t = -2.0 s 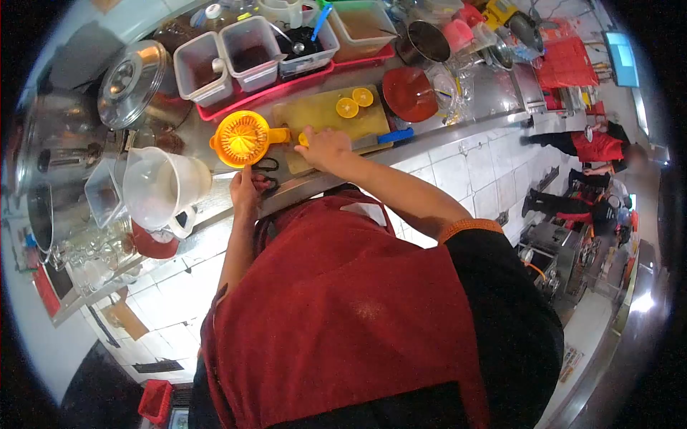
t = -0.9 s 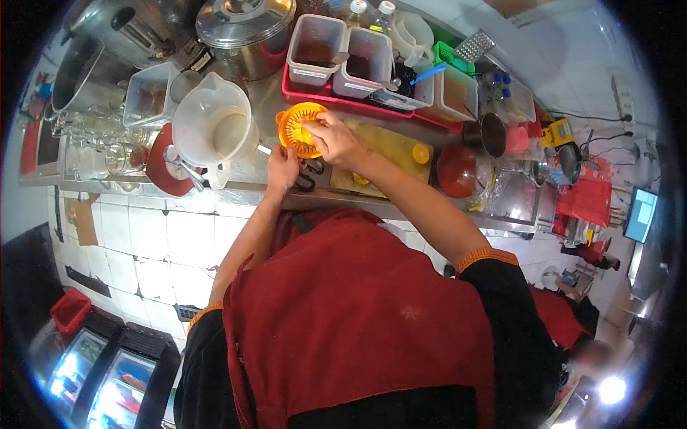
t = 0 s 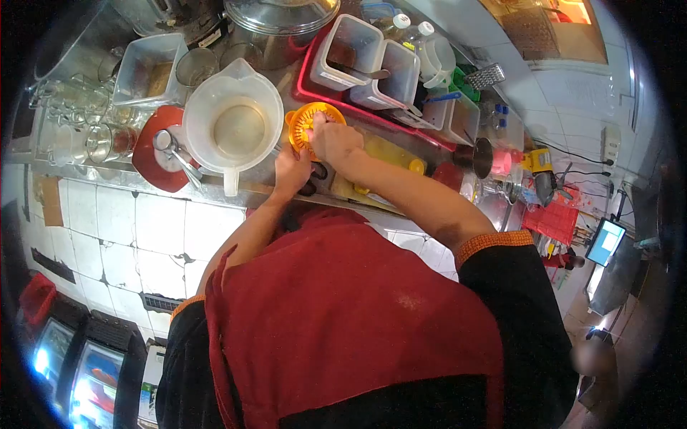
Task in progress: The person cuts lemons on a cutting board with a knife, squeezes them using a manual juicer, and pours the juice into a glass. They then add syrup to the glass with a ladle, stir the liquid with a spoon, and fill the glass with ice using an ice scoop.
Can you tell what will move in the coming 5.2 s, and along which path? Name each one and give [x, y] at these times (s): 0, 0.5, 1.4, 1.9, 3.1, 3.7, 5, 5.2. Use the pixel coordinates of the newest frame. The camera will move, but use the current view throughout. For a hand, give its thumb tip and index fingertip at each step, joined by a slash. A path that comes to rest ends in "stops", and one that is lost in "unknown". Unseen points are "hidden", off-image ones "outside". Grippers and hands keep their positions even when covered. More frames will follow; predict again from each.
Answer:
citrus half: [318, 130] [314, 131] hidden hidden [364, 188] stops
citrus half: [418, 166] [418, 166] [418, 166] [418, 166] [411, 165] [333, 131] [317, 131] [315, 131]
right hand: [310, 133]/[323, 126] [319, 137]/[328, 124] [310, 130]/[313, 124] [313, 128]/[321, 117] [408, 170]/[419, 158] [328, 141]/[338, 117] [309, 132]/[325, 123] [318, 137]/[331, 125]

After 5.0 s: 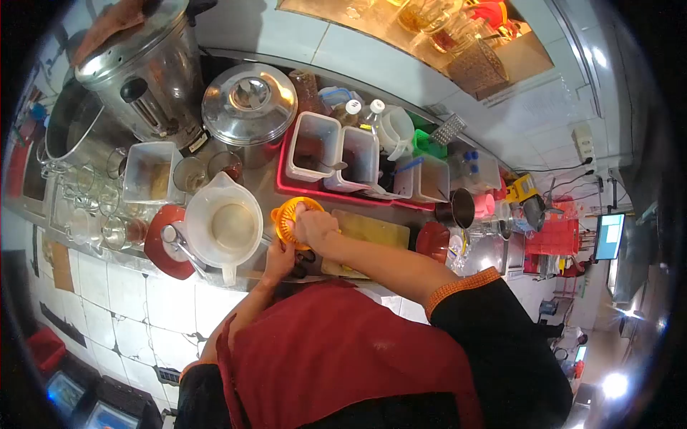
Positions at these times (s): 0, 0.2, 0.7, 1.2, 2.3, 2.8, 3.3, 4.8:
citrus half: [300, 222] [297, 222] hidden hidden [304, 223] [334, 242] [363, 260] [516, 328]
left hand: [292, 238]/[291, 239] [293, 239]/[294, 240] [292, 242]/[293, 243] [292, 241]/[293, 242] [290, 238]/[291, 239] [292, 240]/[293, 241] [298, 239]/[294, 251] [432, 296]/[426, 298]
right hand: [291, 224]/[304, 213] [300, 227]/[310, 213] [289, 214]/[298, 211] [289, 229]/[302, 218] [304, 232]/[308, 217] [306, 218]/[309, 212] [358, 256]/[366, 250] [508, 332]/[508, 327]

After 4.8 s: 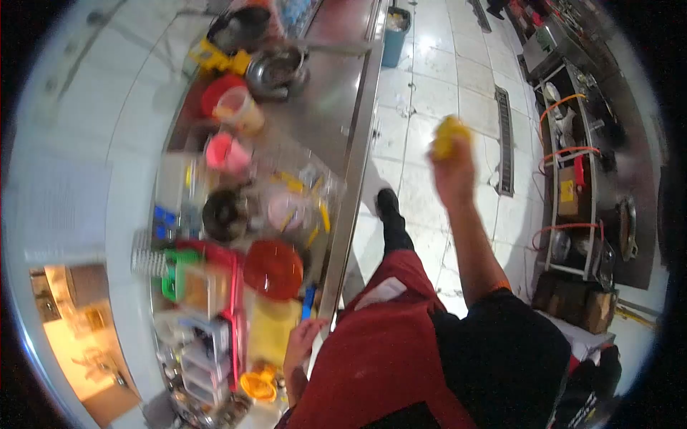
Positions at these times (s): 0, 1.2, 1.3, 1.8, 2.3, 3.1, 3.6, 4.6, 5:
clear glass mug: hidden hidden hidden hidden hidden hidden [372, 381] [358, 381] [372, 391]
left hand: [317, 324]/[324, 323] [298, 387]/[304, 382] [326, 386]/[335, 381] [394, 371]/[395, 374] [368, 368]/[369, 363] [281, 378]/[280, 377] [362, 373]/[353, 367] [346, 372]/[376, 375] [335, 392]/[356, 372]
right hand: [458, 139]/[450, 126] [381, 247]/[387, 247] [377, 260]/[378, 256] [361, 343]/[358, 343] [324, 421]/[315, 416] [327, 408]/[319, 409] [370, 387]/[356, 387] [458, 283]/[444, 261] [366, 377]/[332, 389]

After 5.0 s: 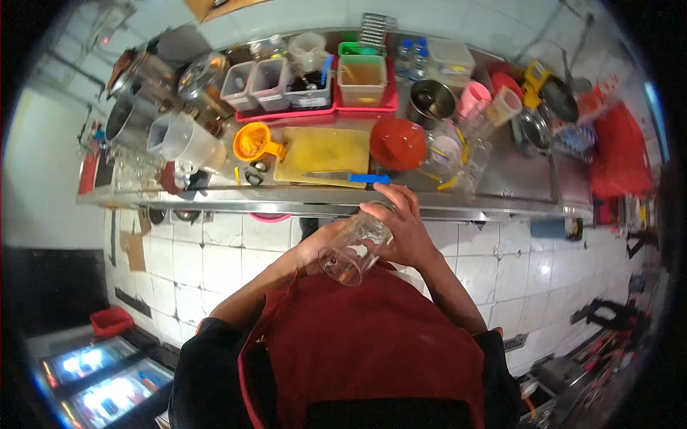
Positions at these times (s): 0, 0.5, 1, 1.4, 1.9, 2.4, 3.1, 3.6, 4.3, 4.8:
orange juicer reamer top: [252, 140] [252, 140] [247, 139] [243, 133] [245, 129] [278, 131] [265, 127] stops
orange juicer cup: [258, 146] [258, 146] [258, 146] [258, 146] [258, 146] [258, 146] [256, 142] [244, 114] [231, 100] [208, 106]
clear glass mug: [355, 249] [225, 174] [211, 157] [214, 148] [209, 155] [206, 156] [208, 152] [213, 141] [229, 125] [228, 123]
left hand: [350, 210]/[368, 229] [207, 180]/[213, 202] [199, 164]/[205, 180] [203, 155]/[209, 170] [195, 160]/[201, 176] [191, 162]/[195, 178] [197, 160]/[203, 173] [202, 147]/[209, 162] [220, 132]/[218, 148] [220, 129]/[219, 146]
right hand: [371, 239]/[368, 204] [246, 170]/[249, 151] [262, 149]/[270, 139] [264, 143]/[269, 130] [271, 136]/[273, 138] [307, 147]/[309, 149] [267, 141]/[277, 139] [261, 107]/[271, 108] [248, 82]/[261, 82] [210, 92]/[217, 92]

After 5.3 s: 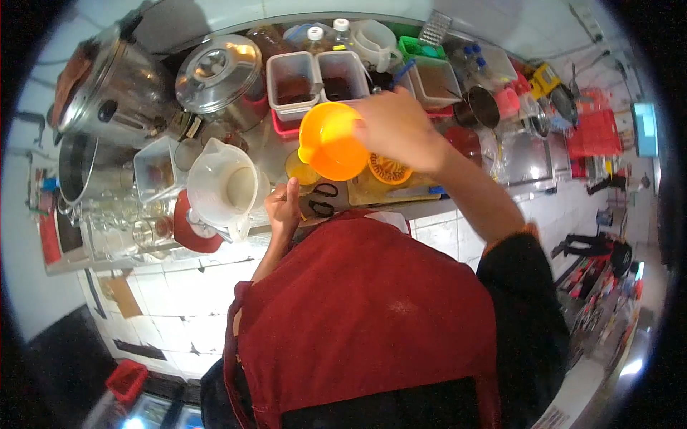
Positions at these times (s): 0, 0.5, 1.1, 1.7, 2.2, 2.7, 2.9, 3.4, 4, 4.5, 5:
orange juicer reamer top: [391, 166] [391, 166] [383, 163] [354, 138] [304, 159] stops
orange juicer cup: [334, 142] [314, 153] [306, 163] stops
clear glass mug: [303, 168] [289, 176] [286, 196] [277, 208] [284, 199] [300, 155] [300, 136] [294, 113] [294, 112] [291, 114] [294, 120]
metal ladle with gray handle: [310, 91] [310, 91] [310, 91] [310, 91] [310, 91] [293, 81] [302, 71] [306, 35] [331, 93] [332, 48] [300, 68]
left hand: [293, 180]/[294, 201] [268, 191]/[281, 213] [258, 208]/[274, 226] [262, 224]/[276, 239] [262, 216]/[277, 236] [285, 171]/[296, 190] [288, 151]/[297, 165] [284, 124]/[295, 148] [279, 119]/[297, 140] [280, 132]/[291, 153] [283, 133]/[293, 148]
right hand: [358, 126]/[361, 122] [339, 163]/[343, 159] [400, 165]/[403, 164] [381, 138]/[384, 142] [332, 109]/[339, 111] [295, 76]/[300, 71] [306, 58]/[312, 59] [322, 4]/[326, 11] [359, 118]/[365, 107] [384, 37]/[383, 47] [309, 64]/[314, 63]

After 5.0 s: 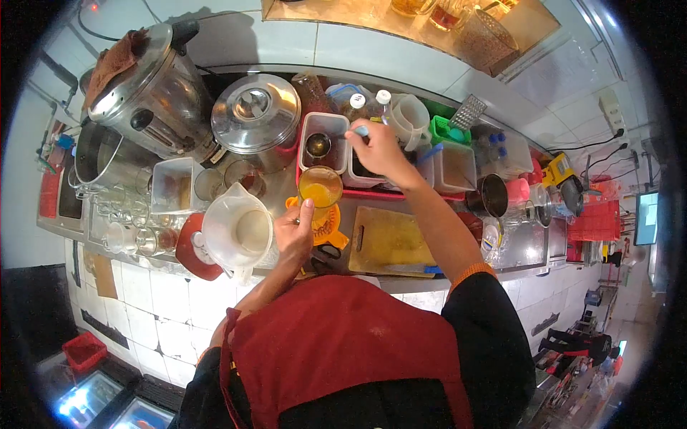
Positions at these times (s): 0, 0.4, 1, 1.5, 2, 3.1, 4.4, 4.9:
clear glass mug: [320, 189] [323, 189] [321, 192] [346, 237] [482, 290] [525, 242] stops
metal ladle with gray handle: [337, 138] [369, 132] [385, 181] [363, 161] hidden hidden hidden hidden
left hand: [307, 200]/[312, 215] [312, 197]/[316, 219] [306, 209]/[313, 225] [331, 250]/[330, 267] [488, 285]/[474, 288] [518, 274]/[522, 264] [482, 277]/[490, 269] [486, 274]/[494, 266]
right hand: [346, 138]/[351, 137] [403, 117]/[407, 128] [441, 199]/[440, 205] [370, 170]/[374, 160] [497, 252]/[489, 247] [446, 330]/[438, 333] [476, 221]/[478, 218] [500, 223]/[499, 223]

